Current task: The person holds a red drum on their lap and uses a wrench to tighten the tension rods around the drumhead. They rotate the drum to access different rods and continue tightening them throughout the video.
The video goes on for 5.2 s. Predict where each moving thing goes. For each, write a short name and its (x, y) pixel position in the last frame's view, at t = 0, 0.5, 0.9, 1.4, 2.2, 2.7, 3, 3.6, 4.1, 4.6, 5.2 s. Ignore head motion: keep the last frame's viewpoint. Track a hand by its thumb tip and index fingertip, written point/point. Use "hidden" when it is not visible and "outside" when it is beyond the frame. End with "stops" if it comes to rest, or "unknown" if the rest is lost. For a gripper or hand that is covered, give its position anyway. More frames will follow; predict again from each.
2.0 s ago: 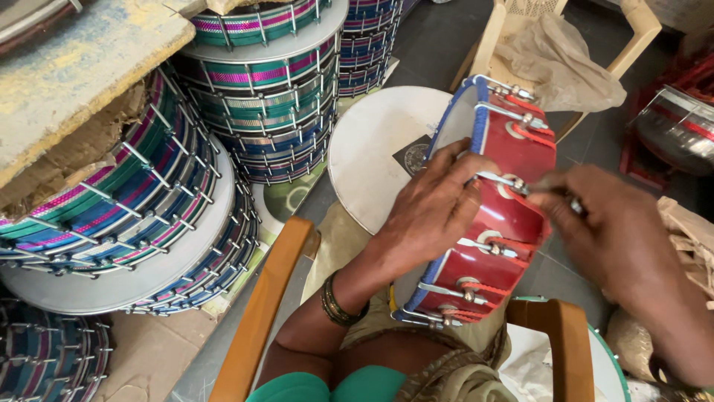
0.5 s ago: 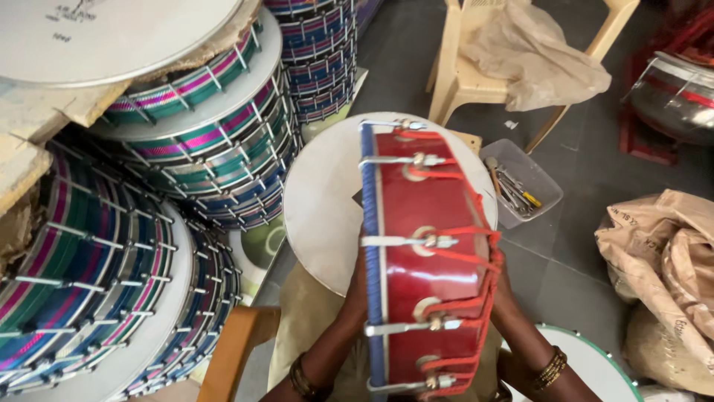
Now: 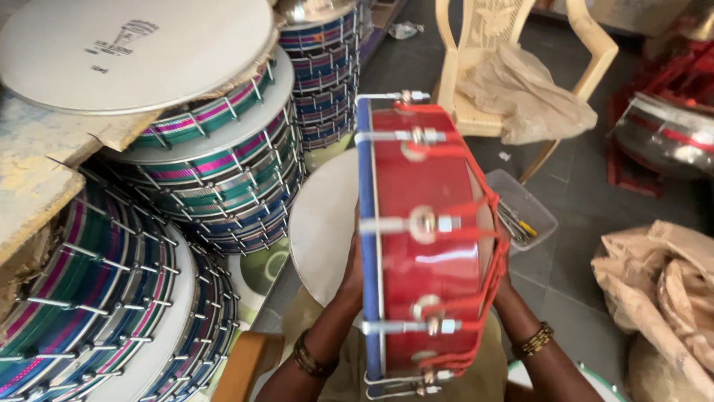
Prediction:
red drum with blue rim: (426, 243) (429, 229) (429, 224) (405, 216) (400, 215) (404, 209) stops
steel wrench: hidden hidden hidden (565, 274) (484, 270) (421, 317) (479, 300) (454, 236) (452, 235) (445, 326) (456, 254)
left hand: (369, 227)/(379, 221) (375, 178)/(366, 145) (461, 153)/(443, 98) (429, 145)/(424, 138) (424, 148)/(418, 132) (432, 137)/(404, 105) (432, 137)/(404, 102) (434, 140)/(405, 106) (429, 139)/(402, 99) (428, 132)/(407, 107) (425, 134)/(404, 107)
right hand: (482, 224)/(469, 211) (453, 232)/(445, 221) (459, 209)/(455, 196) (595, 255)/(585, 254) (501, 247)/(492, 248) (410, 335)/(422, 309) (458, 304)/(463, 286) (449, 189)/(447, 183) (450, 185)/(449, 180) (434, 333)/(438, 323) (458, 231)/(463, 219)

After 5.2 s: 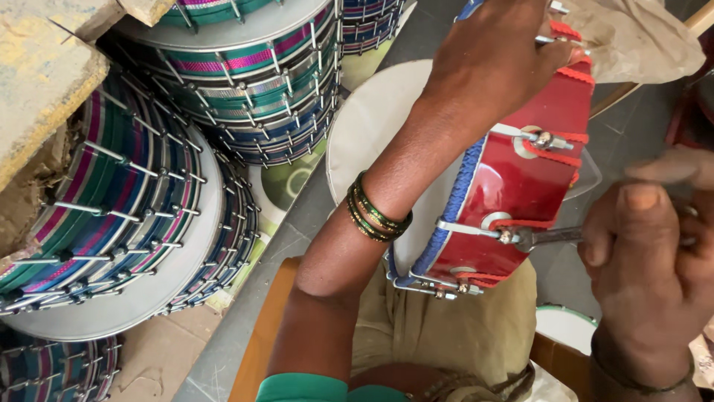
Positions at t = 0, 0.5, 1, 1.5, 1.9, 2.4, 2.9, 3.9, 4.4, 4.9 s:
red drum with blue rim: (499, 150) (502, 146) (501, 152) (501, 151) (502, 153) (491, 155) (495, 154) (495, 146) (493, 162) (495, 168)
steel wrench: (614, 232) (620, 328) (620, 234) (556, 308) (621, 260) (599, 235) (577, 243) (561, 330) (664, 215) (634, 186)
left hand: (568, 49)/(549, 2) (570, 43)/(551, 5) (573, 55)/(549, 7) (573, 50)/(552, 3) (577, 60)/(542, 30) (562, 62)/(527, 30) (567, 61)/(534, 29) (577, 53)/(543, 2) (571, 92)/(536, 38) (575, 100)/(545, 49)
right hand: (635, 202)/(638, 184) (529, 309)/(538, 293) (660, 185)/(647, 187) (517, 318)/(530, 309) (641, 244)/(633, 242) (627, 194)/(626, 191) (604, 213)/(609, 216) (597, 297)/(587, 299) (708, 239)/(672, 261) (683, 147)/(645, 155)

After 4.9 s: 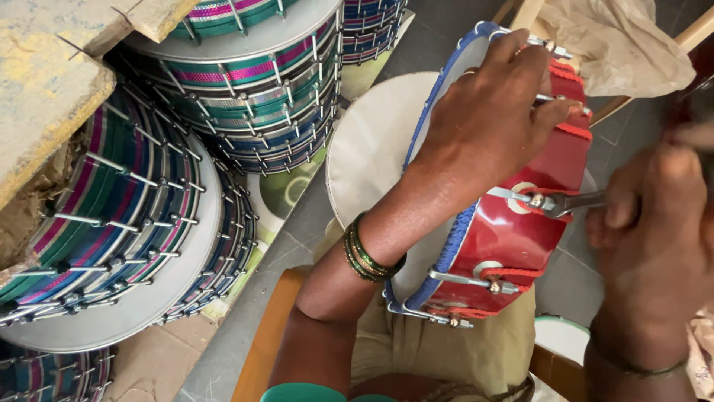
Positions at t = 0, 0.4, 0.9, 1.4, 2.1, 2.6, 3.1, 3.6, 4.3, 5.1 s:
steel wrench: (630, 195) (680, 284) (625, 213) (663, 225) (656, 278) (568, 220) (624, 181) (674, 247) (557, 304) (579, 289)
left hand: (570, 110)/(539, 61) (569, 107)/(533, 58) (565, 115)/(530, 66) (564, 111)/(529, 62) (570, 92)/(531, 71) (539, 70)/(525, 62) (540, 73)/(530, 57) (543, 78)/(534, 65) (552, 85)/(543, 73) (544, 78)/(534, 80)
right hand: (678, 158)/(641, 165) (674, 256)/(653, 239) (676, 195)/(628, 207) outside/(666, 205) (644, 265)/(610, 275) (575, 195)/(584, 173) (609, 158)/(603, 175) (679, 231)/(657, 271) (562, 310)/(558, 293) (592, 282)/(565, 272)

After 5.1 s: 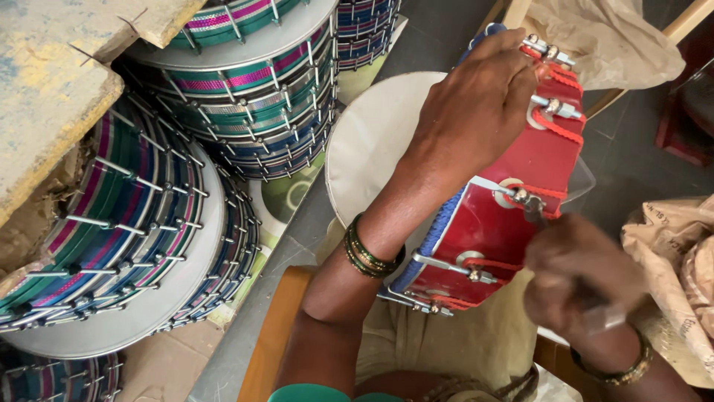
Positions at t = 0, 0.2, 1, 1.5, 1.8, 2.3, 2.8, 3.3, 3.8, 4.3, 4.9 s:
red drum with blue rim: (489, 173) (487, 173) (483, 207) (484, 206) (495, 207) stops
steel wrench: (571, 266) (641, 256) (639, 150) (671, 256) (661, 180) (669, 255) (616, 248) (660, 184) (637, 266) (652, 191) (654, 195)
left hand: (535, 69)/(526, 71) (534, 83)/(521, 91) (530, 174)/(511, 182) (524, 167)/(511, 176) (534, 175)/(513, 187) (522, 172)/(513, 184) (525, 164)/(510, 183) (531, 174)/(517, 184) (530, 169)/(518, 177) (523, 172)/(511, 186) (526, 173)/(512, 186)
right hand: (582, 257)/(558, 252) (639, 236)/(623, 260) (675, 107)/(648, 103) (678, 261)/(659, 251) (702, 170)/(701, 156) outside/(660, 287) (618, 248)/(613, 251) outside/(703, 146) (646, 278)/(626, 271) (708, 166)/(639, 215) outside/(654, 193)

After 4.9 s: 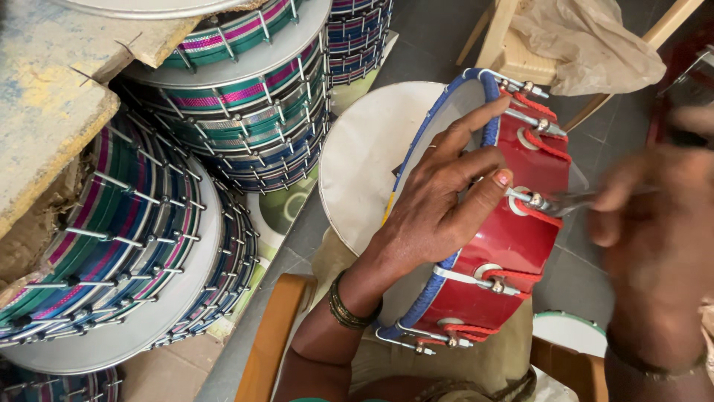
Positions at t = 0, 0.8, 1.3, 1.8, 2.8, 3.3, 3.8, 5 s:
red drum with blue rim: (474, 210) (474, 210) (474, 209) (478, 209) (503, 247) (467, 244) (432, 232) (351, 232)
steel wrench: (625, 197) (618, 204) (581, 279) (616, 201) (652, 250) (634, 235) outside hidden
left hand: (501, 179)/(491, 192) (497, 178)/(489, 189) (495, 167)/(486, 186) (494, 169)/(488, 186) (519, 195)/(518, 180) (557, 130)/(531, 114) (454, 112)/(441, 93) (315, 110)/(306, 93)
right hand: (698, 167)/(626, 195) (680, 186)/(658, 173) (608, 304)/(577, 265) (646, 188)/(644, 165) (682, 244)/(647, 217) (655, 222)/(615, 204) (710, 220)/(681, 210) (430, 265)/(418, 277)

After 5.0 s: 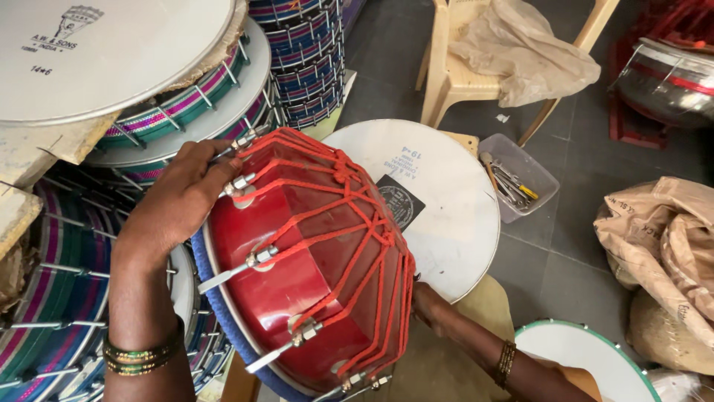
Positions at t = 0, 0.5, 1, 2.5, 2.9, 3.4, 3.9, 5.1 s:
red drum with blue rim: (307, 266) (314, 265) (357, 231) (404, 246) (357, 221) (349, 225) (341, 228) (331, 240)
steel wrench: hidden hidden hidden hidden hidden (475, 275) (390, 257) (369, 245)
left hand: (232, 164)/(230, 147) (240, 177)/(228, 164) (303, 190)/(305, 172) (346, 230)/(346, 226) (338, 213)/(338, 203) (333, 208)/(331, 194) (329, 209)/(327, 195) (327, 212)/(323, 196)
right hand: (402, 285)/(394, 298) (389, 274)/(382, 282) (418, 244)/(412, 246) (441, 259)/(442, 260) (503, 218)/(500, 206) (493, 258)/(500, 229) (398, 243)/(416, 211) (365, 218)/(365, 195)

